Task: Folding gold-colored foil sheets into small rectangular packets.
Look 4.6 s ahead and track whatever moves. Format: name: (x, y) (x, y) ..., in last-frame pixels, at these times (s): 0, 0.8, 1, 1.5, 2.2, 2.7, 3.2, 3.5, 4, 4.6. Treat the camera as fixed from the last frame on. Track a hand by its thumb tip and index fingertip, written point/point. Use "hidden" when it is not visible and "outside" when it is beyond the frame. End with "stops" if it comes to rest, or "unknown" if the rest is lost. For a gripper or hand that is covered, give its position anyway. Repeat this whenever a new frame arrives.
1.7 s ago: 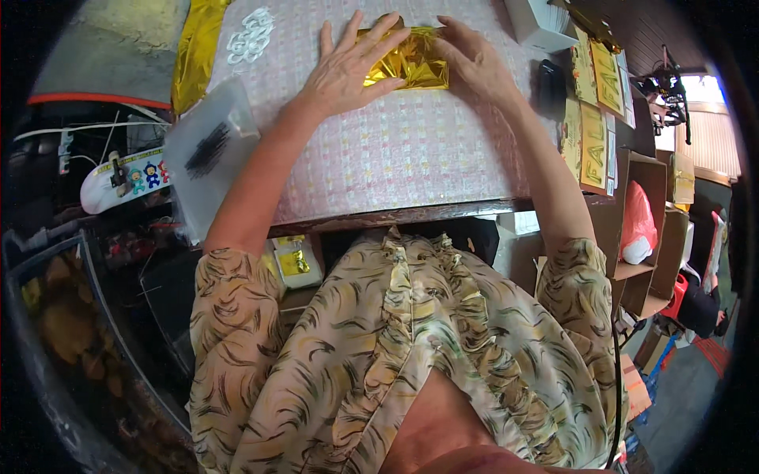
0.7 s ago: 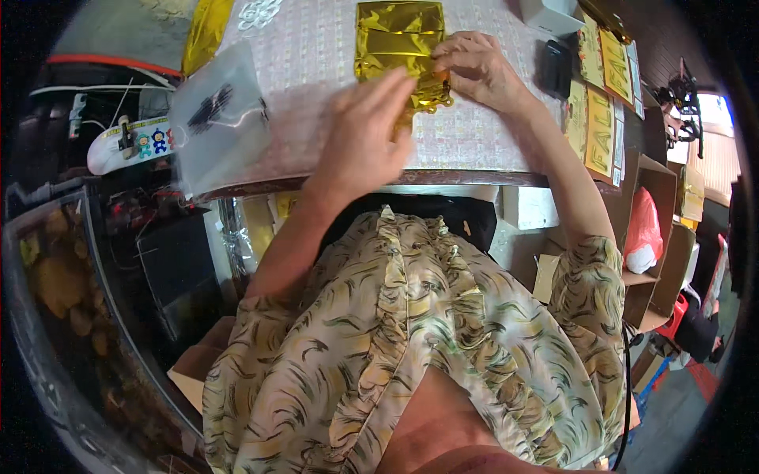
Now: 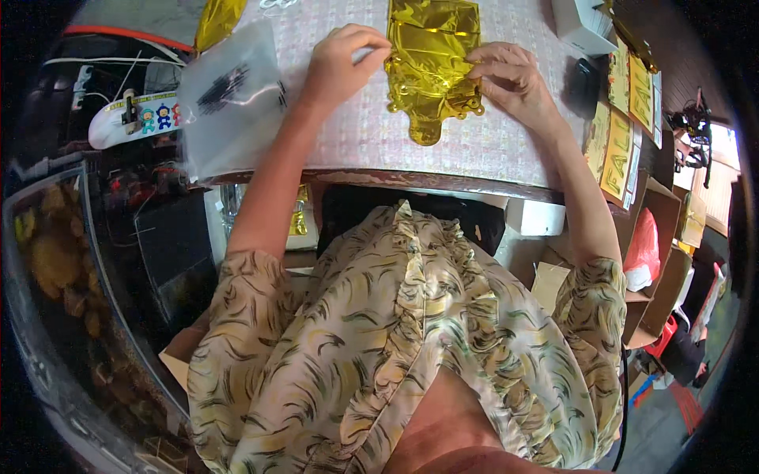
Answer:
gold foil sheet: (433, 65) (431, 46) (432, 41) (433, 42) (434, 32) (434, 36) (436, 35) (440, 40) stops
left hand: (383, 54)/(381, 43) (462, 109)/(449, 88) (456, 94)/(442, 91) (440, 77)/(421, 84) (455, 98)/(450, 80) (443, 93)/(440, 79) (436, 88)/(428, 85) (437, 80)/(437, 59) (403, 81)/(395, 69) (404, 78)/(391, 75)
right hand: (482, 86)/(475, 76) (479, 83)/(470, 67) (476, 82)/(474, 67) (473, 70)/(475, 64) (467, 65)/(478, 63) (483, 67)/(487, 62) (474, 82)/(469, 70) (474, 83)/(473, 74) (480, 83)/(480, 79) (481, 76)/(484, 81)

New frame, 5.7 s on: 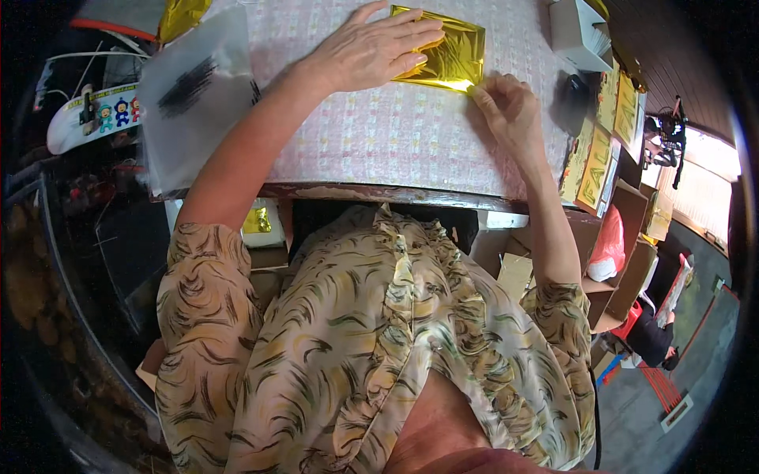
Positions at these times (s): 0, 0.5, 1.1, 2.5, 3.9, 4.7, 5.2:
gold foil sheet: (441, 51) (435, 50) (431, 48) (437, 49) (434, 74) (449, 108) (453, 97)
left hand: (421, 60)/(435, 29) (416, 62)/(434, 27) (406, 52)/(413, 5) (416, 69)/(431, 30) (386, 35)/(400, 22) (436, 99)/(444, 91) (446, 85)/(452, 81)
right hand: (478, 92)/(482, 91) (415, 96)/(448, 43) (410, 97)/(445, 48) (436, 88)/(448, 55) (473, 97)/(463, 90) (512, 85)/(495, 88) (480, 118)/(479, 124)

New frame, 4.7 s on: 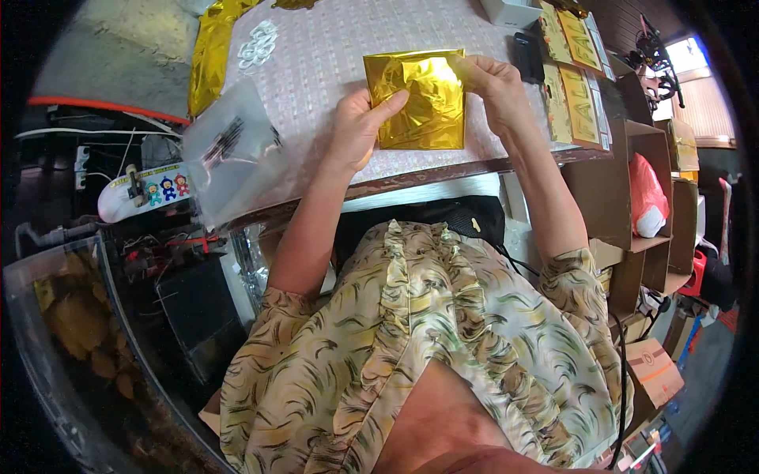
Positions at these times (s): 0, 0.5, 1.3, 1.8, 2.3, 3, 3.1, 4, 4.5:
gold foil sheet: (417, 100) (416, 90) (410, 122) (444, 119) (633, 154) (644, 167) (636, 160) (495, 85) (497, 78)
cardboard backing card: (572, 38) (572, 38) (572, 38) (572, 38) (573, 37) (619, 11) outside (384, 86) (384, 86)
left hand: (402, 95)/(409, 89) (404, 82)/(411, 78) (433, 61)/(433, 62) (449, 23)/(445, 29) (548, 61)/(543, 48) outside outside (254, 53)/(249, 57) (229, 53)/(226, 54)
right hand: (454, 60)/(447, 71) (446, 98)/(449, 104) (438, 121)/(446, 129) (478, 129)/(479, 133) (636, 174)/(629, 158) (638, 192)/(635, 172) (633, 186)/(628, 161) (520, 104)/(511, 98) (521, 96)/(512, 92)

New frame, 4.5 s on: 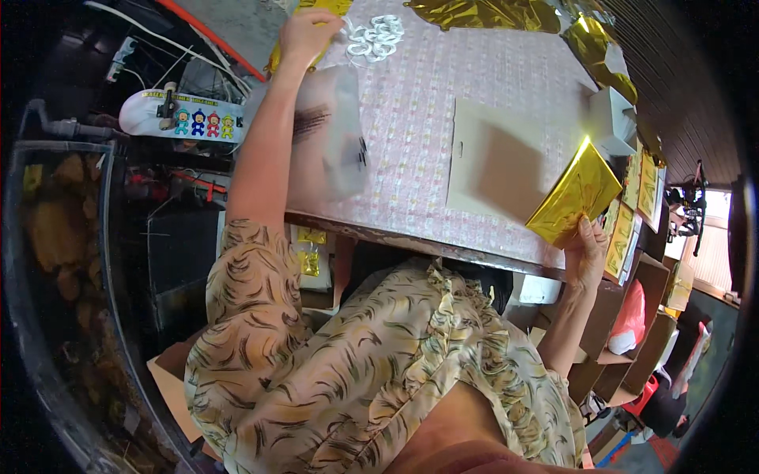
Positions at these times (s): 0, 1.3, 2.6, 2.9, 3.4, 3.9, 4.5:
gold foil sheet: (575, 194) (562, 180) (512, 100) stops
small white ribbon coil: (344, 28) (498, 157) stops
left hand: (340, 25)/(334, 23) (433, 131)/(429, 108) (441, 106)/(438, 100) (439, 113)/(438, 103) (440, 111)/(439, 105) stops
right hand: (585, 221)/(580, 212) (571, 207)/(562, 192) (529, 110)/(524, 110) stops

